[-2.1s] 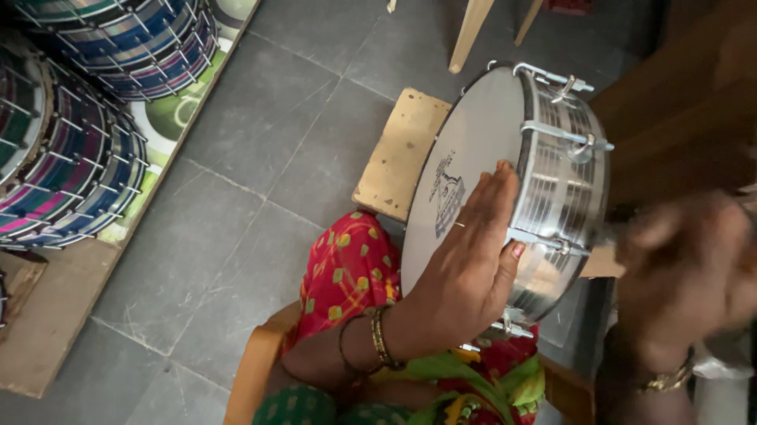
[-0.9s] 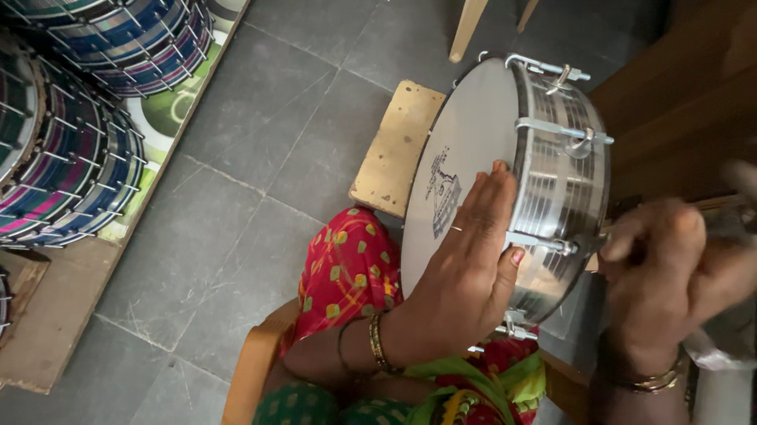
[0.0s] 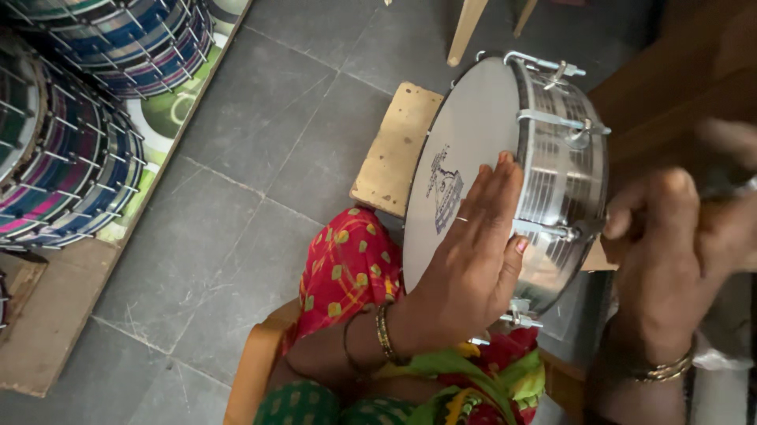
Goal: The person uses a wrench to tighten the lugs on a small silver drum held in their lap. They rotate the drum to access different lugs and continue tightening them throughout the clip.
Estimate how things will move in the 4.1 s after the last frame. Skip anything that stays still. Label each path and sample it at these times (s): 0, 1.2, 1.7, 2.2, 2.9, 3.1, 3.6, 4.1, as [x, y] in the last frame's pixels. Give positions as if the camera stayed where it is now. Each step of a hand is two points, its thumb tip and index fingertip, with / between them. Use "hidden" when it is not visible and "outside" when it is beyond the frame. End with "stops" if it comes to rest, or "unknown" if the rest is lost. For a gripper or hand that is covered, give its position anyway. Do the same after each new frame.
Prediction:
small silver drum: [507, 187] [507, 183] [508, 182] [503, 197] [507, 218] [505, 211] [510, 195] [508, 183]
metal wrench: [651, 210] [648, 265] [650, 219] [680, 196] [660, 200] [688, 269] [682, 248] [645, 252]
left hand: [522, 241]/[507, 168] [521, 244]/[507, 172] [518, 242]/[513, 165] [525, 237]/[518, 158] [521, 261]/[516, 187] [517, 262]/[513, 187] [509, 265]/[511, 193] [509, 264]/[511, 194]
right hand: [680, 176]/[699, 152] [659, 262]/[653, 259] [675, 187]/[694, 163] [689, 158]/[719, 130] [682, 158]/[697, 128] [728, 252]/outside [674, 218]/[706, 189] [696, 221]/[688, 209]

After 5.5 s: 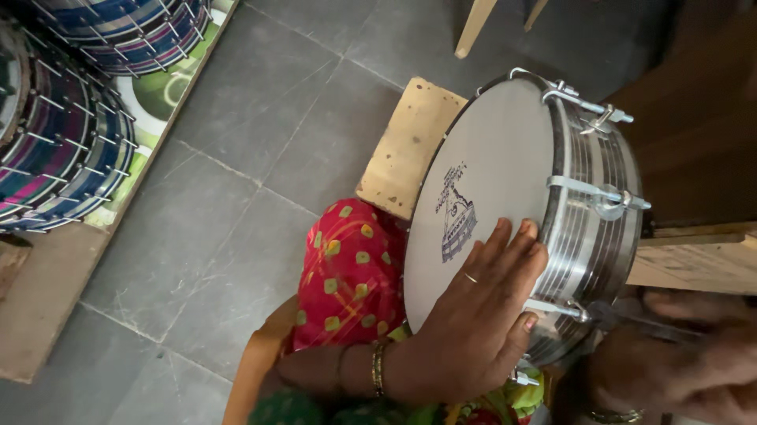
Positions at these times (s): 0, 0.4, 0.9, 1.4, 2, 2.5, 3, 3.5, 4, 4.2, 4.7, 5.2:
small silver drum: [525, 218] [523, 221] [520, 212] [527, 235] [541, 294] [515, 265] [505, 246] [507, 259] [530, 216] [522, 205] [515, 194] [531, 211]
metal wrench: [656, 326] [664, 359] [651, 343] [685, 340] outside hidden hidden hidden hidden hidden hidden hidden
left hand: [527, 319]/[531, 252] [529, 320]/[530, 253] [532, 315]/[534, 252] [528, 319]/[543, 247] [546, 309]/[546, 219] [521, 333]/[510, 238] [508, 329]/[502, 238] [500, 346]/[496, 251] [480, 339]/[480, 259] [482, 303]/[486, 229] [495, 270]/[486, 185] [500, 285]/[499, 200]
right hand: [691, 334]/[727, 309] [692, 365]/[726, 336] [691, 363]/[719, 325] outside outside [653, 214]/[650, 201] [571, 168]/[567, 170] [535, 275]/[530, 269] [540, 196]/[535, 195] [535, 161]/[530, 161] [542, 159]/[533, 159] [624, 169]/[617, 172]

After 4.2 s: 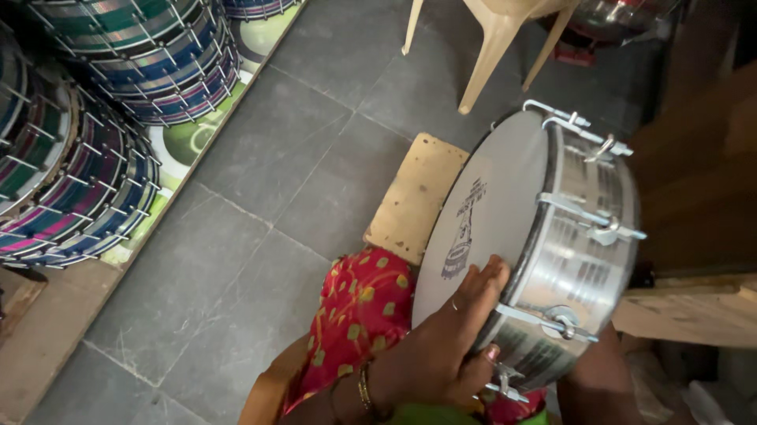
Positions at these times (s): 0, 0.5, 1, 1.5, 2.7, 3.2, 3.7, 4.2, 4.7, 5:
small silver drum: [528, 250] [521, 239] [531, 261] [528, 265] [523, 266] [525, 266] [529, 264] [524, 276] [518, 261] [521, 262]
metal wrench: hidden hidden hidden [686, 374] [619, 392] [659, 305] [624, 383] [671, 313] [624, 368] [653, 386]
left hand: [490, 351]/[490, 277] [501, 319]/[488, 236] [506, 333]/[500, 251] [512, 346]/[503, 268] [514, 349]/[502, 275] [512, 348]/[506, 275] [517, 353]/[512, 278] [509, 341]/[495, 268] [497, 332]/[480, 257] [508, 341]/[496, 270]
right hand: [540, 205]/[535, 205] [547, 203]/[538, 203] [626, 215]/[620, 218] [721, 368]/[747, 360] outside [721, 285]/[710, 276] outside/[655, 411] [717, 278]/[726, 250] outside/[639, 395] [675, 393]/[677, 356]

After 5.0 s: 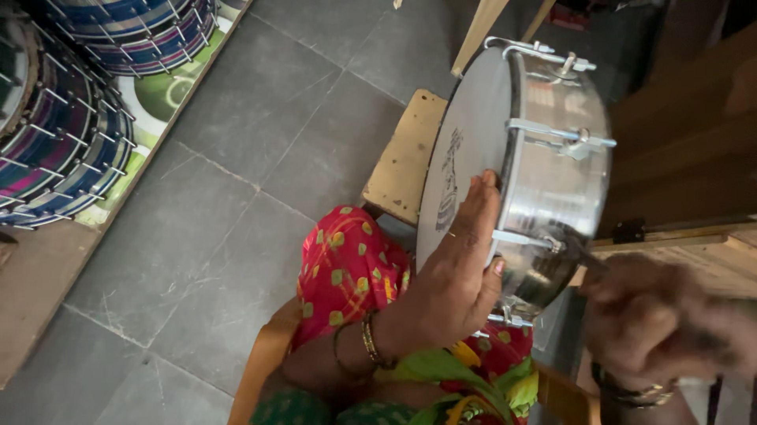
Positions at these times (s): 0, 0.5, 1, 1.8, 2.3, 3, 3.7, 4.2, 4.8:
metal wrench: [633, 289] [647, 251] [634, 293] [599, 283] [671, 234] [635, 300] [644, 299] [633, 273] [626, 295]
left hand: [498, 263]/[490, 190] [502, 264]/[505, 189] [507, 280]/[513, 205] [502, 261]/[506, 185] [519, 268]/[529, 193] [517, 275]/[525, 201] [508, 257]/[508, 178] [518, 273]/[522, 200] [512, 257]/[515, 183]
right hand: [652, 292]/[655, 261] [709, 231]/[689, 221] [662, 298]/[647, 285] [639, 304]/[614, 268] [708, 205]/[685, 199] [665, 289]/[639, 278] [685, 330]/[651, 291] [677, 309]/[639, 283] [652, 325]/[634, 286]

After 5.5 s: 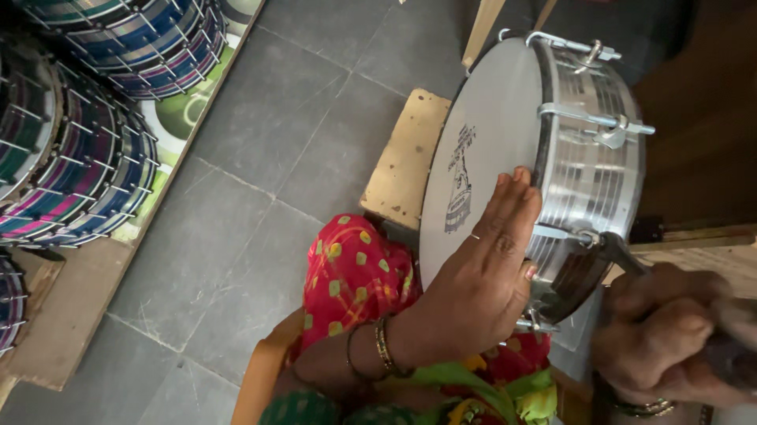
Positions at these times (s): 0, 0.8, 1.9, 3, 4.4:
small silver drum: [532, 181] [542, 209] [517, 219] [526, 181] [527, 189]
metal wrench: [662, 295] [682, 308] hidden hidden [677, 293]
left hand: [529, 269]/[529, 194] [547, 257]/[516, 156] [483, 265]/[482, 196] [499, 267]/[496, 198] [510, 291]/[529, 236]
right hand: [688, 311]/[671, 293] [706, 309]/[744, 299] [549, 209]/[509, 201] [551, 165]/[534, 159] [729, 244]/[737, 228]

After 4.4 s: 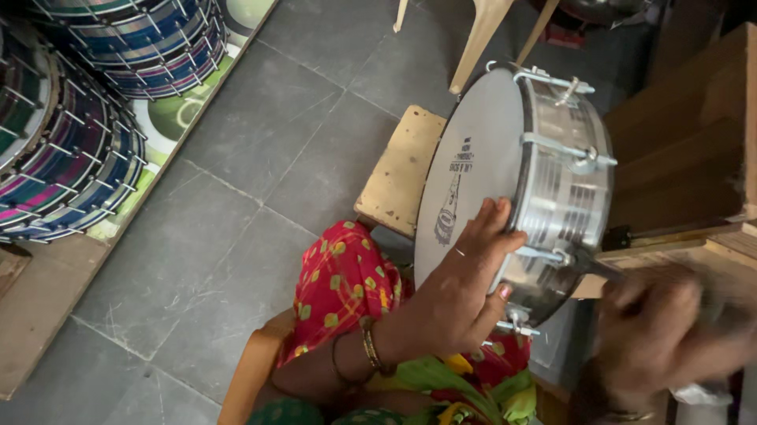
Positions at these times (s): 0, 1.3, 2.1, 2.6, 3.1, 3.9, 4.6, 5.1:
metal wrench: [639, 283] [634, 262] [656, 222] [648, 307] [642, 265] [649, 222] [639, 301] [657, 284]
left hand: [500, 287]/[518, 236] [502, 289]/[500, 215] [508, 292]/[510, 224] [504, 300]/[507, 230] [510, 298]/[511, 232] [509, 301]/[514, 235] [501, 295]/[499, 226] [500, 304]/[504, 237]
right hand: [678, 242]/[683, 229] [702, 252]/[678, 261] [672, 206]/[671, 185] [659, 293]/[678, 294] [715, 234]/[668, 244] [656, 197]/[657, 173] [684, 260]/[674, 252] [718, 267]/[669, 264]

